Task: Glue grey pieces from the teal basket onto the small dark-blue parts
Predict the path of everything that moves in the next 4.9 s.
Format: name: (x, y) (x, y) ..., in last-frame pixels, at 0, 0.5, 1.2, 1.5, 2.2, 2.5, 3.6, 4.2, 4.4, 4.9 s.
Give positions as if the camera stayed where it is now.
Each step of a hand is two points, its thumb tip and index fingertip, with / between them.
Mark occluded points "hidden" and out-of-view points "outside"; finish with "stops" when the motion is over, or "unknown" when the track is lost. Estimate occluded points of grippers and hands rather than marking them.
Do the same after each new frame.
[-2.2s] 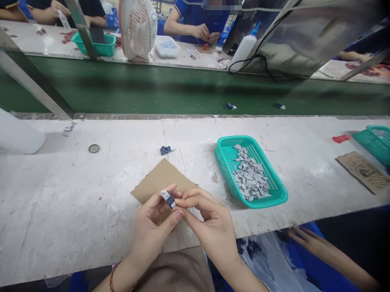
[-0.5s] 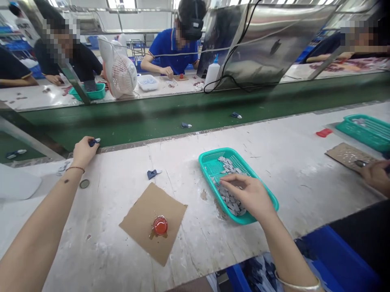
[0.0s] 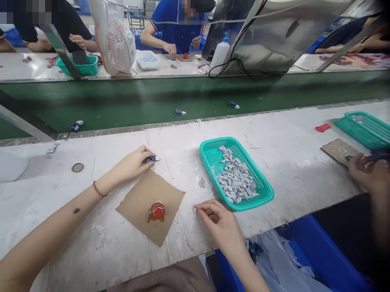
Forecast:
dark-blue part with grey tip: (151, 159) (135, 178) (135, 218) (133, 222) (128, 210) (112, 177) (69, 118) stops
dark-blue part with grey tip: (180, 112) (180, 112) (180, 112) (180, 112) (180, 112) (180, 112) (116, 115) (108, 188) (101, 205) (122, 218)
small grey piece: (195, 208) (190, 209) (154, 211) (147, 217) (139, 215) hidden hidden hidden hidden hidden
small grey piece: hidden hidden hidden hidden hidden hidden (191, 199) (172, 208) (158, 210) (154, 210)
left hand: (155, 162)/(158, 159) (138, 180)/(134, 174) (140, 219)/(139, 215) (146, 219)/(145, 215) (148, 210)/(149, 197) (125, 177)/(124, 171) (121, 119)/(121, 117) (125, 188)/(129, 186) (126, 205)/(128, 200) (143, 217)/(146, 211)
right hand: (198, 207)/(195, 210) (194, 210)/(189, 209) (155, 214)/(155, 210) (148, 222)/(147, 216) (140, 227)/(139, 214) (203, 185)/(197, 183) (195, 200)/(189, 198) (176, 209)/(171, 209) (162, 210)/(155, 211) (154, 211)/(153, 208)

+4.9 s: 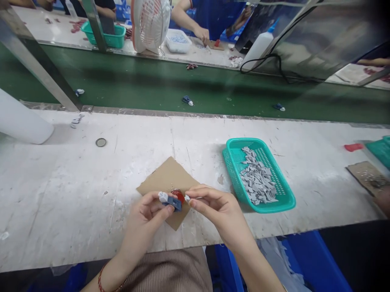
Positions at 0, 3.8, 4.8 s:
dark-blue part with grey tip: (171, 200) (219, 101) (219, 101)
dark-blue part with grey tip: (187, 101) (309, 165) (138, 189)
left hand: (173, 202)/(174, 197) (277, 171)/(263, 174) (140, 179)/(143, 180)
right hand: (188, 199)/(186, 196) outside (191, 201)/(183, 194)

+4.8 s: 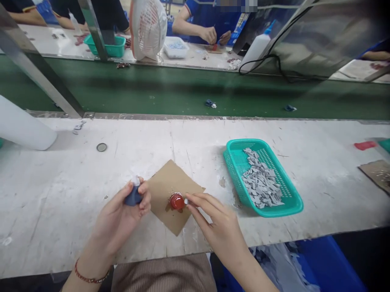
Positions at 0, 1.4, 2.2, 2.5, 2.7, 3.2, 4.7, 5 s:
dark-blue part with grey tip: (134, 193) (157, 196) (161, 197) (164, 196) (164, 190) (122, 122) (18, 94) (18, 94)
dark-blue part with grey tip: (210, 104) (210, 104) (210, 104) (210, 104) (210, 104) (210, 104) (142, 163) (146, 190)
small grey piece: (186, 201) (189, 195) (171, 201) (171, 202) (166, 197) hidden hidden hidden
small grey piece: hidden hidden hidden hidden hidden hidden (213, 204) (205, 201)
left hand: (137, 183)/(141, 184) (158, 189)/(162, 185) (167, 197)/(167, 184) (174, 205)/(170, 182) (173, 195)/(170, 180) (129, 125)/(125, 121) (158, 159)/(158, 154) (154, 187)/(155, 184)
right hand: (190, 205)/(181, 198) (190, 196)/(188, 192) (170, 204)/(170, 200) (173, 204)/(174, 201) (178, 204)/(171, 201) (259, 173)/(248, 169) (217, 210)/(213, 205) (208, 205)/(203, 200)

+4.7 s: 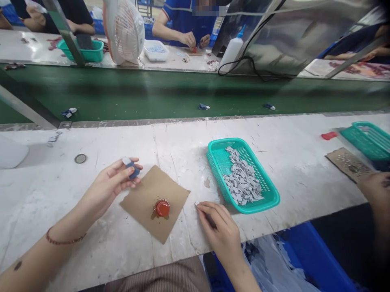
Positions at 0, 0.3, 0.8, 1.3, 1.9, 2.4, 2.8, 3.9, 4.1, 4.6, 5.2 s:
dark-blue part with grey tip: (131, 168) (121, 201) (109, 214) (119, 215) (120, 217) (127, 216) (131, 217) (106, 96) (109, 99) (93, 103) (93, 103)
dark-blue part with grey tip: (204, 107) (204, 107) (204, 107) (204, 107) (204, 107) (204, 107) (204, 107) (204, 107) (204, 107) (134, 97) (130, 173)
small grey piece: (197, 205) (188, 204) (159, 207) (161, 205) (141, 214) (143, 218) (142, 220) hidden hidden hidden hidden
small grey piece: hidden hidden hidden hidden hidden hidden hidden hidden hidden (223, 164) (194, 207)
left hand: (136, 167)/(138, 161) (133, 197)/(136, 192) (122, 207)/(126, 190) (137, 209)/(143, 199) (139, 213)/(146, 198) (141, 215)/(150, 193) (154, 214)/(156, 201) (106, 107)/(104, 100) (111, 107)/(108, 98) (130, 105)/(131, 106) (132, 171)/(135, 168)
right hand: (201, 211)/(197, 207) (191, 208)/(186, 203) (165, 209)/(158, 208) (161, 206)/(160, 200) (146, 215)/(139, 214) (144, 218)/(145, 215) (152, 217)/(142, 216) (221, 165)/(217, 164) (224, 164)/(217, 162) (226, 164)/(219, 160) (199, 213)/(194, 211)

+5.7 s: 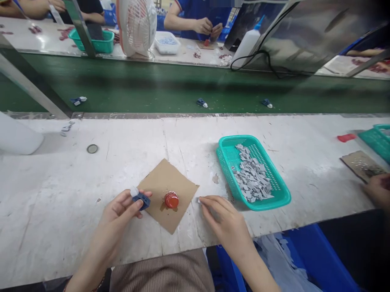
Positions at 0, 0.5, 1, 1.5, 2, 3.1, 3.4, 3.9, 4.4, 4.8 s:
dark-blue part with grey tip: (140, 198) (142, 207) (157, 204) (157, 206) (157, 206) (113, 92) (125, 96) outside stops
dark-blue part with grey tip: (202, 103) (202, 103) (202, 103) (202, 103) (202, 103) (202, 103) (202, 103) (170, 77) (162, 146) (147, 185)
small grey piece: (198, 200) (172, 199) (173, 202) (167, 207) (163, 211) hidden hidden hidden hidden hidden
left hand: (143, 197)/(144, 191) (147, 207)/(147, 200) (162, 206)/(163, 199) (164, 207)/(165, 197) (170, 211)/(167, 192) (121, 101)/(113, 98) (130, 99)/(124, 99) (139, 103)/(141, 102) (151, 149)/(152, 147) (142, 180)/(148, 178)
right hand: (205, 204)/(197, 201) (178, 202)/(169, 201) (175, 202)/(172, 199) (169, 207)/(165, 206) (168, 210)/(166, 208) (258, 172)/(247, 170) (243, 167)/(236, 167) (244, 164)/(236, 163) (211, 204)/(206, 202) (209, 208)/(207, 199)

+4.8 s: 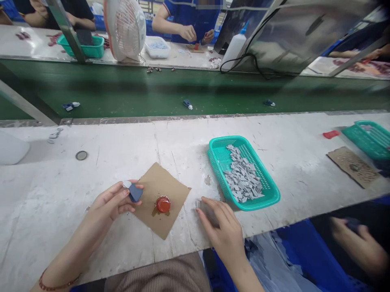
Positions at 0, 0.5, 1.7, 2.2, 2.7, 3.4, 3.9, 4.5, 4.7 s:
dark-blue part with grey tip: (133, 191) (127, 206) (138, 209) (138, 211) (138, 216) (134, 208) (76, 112) hidden hidden
dark-blue part with grey tip: (188, 105) (188, 105) (188, 105) (188, 105) (188, 105) (188, 105) (188, 105) (107, 96) (103, 99)
small grey piece: (198, 204) (186, 203) (166, 195) (150, 207) (150, 214) (149, 207) hidden hidden hidden
left hand: (130, 185)/(138, 183) (134, 204)/(135, 194) (142, 206)/(144, 189) (146, 212)/(141, 196) (144, 214)/(142, 203) (150, 202)/(155, 201) (101, 123)/(90, 123) (105, 108)/(106, 105) (105, 107)/(106, 107)
right hand: (200, 210)/(198, 201) (190, 205)/(184, 202) (166, 196)/(166, 191) (151, 208)/(144, 208) (148, 213)/(144, 212) (155, 197)/(147, 189) (251, 166)/(242, 162) (223, 159)/(218, 161) (227, 167)/(220, 165)

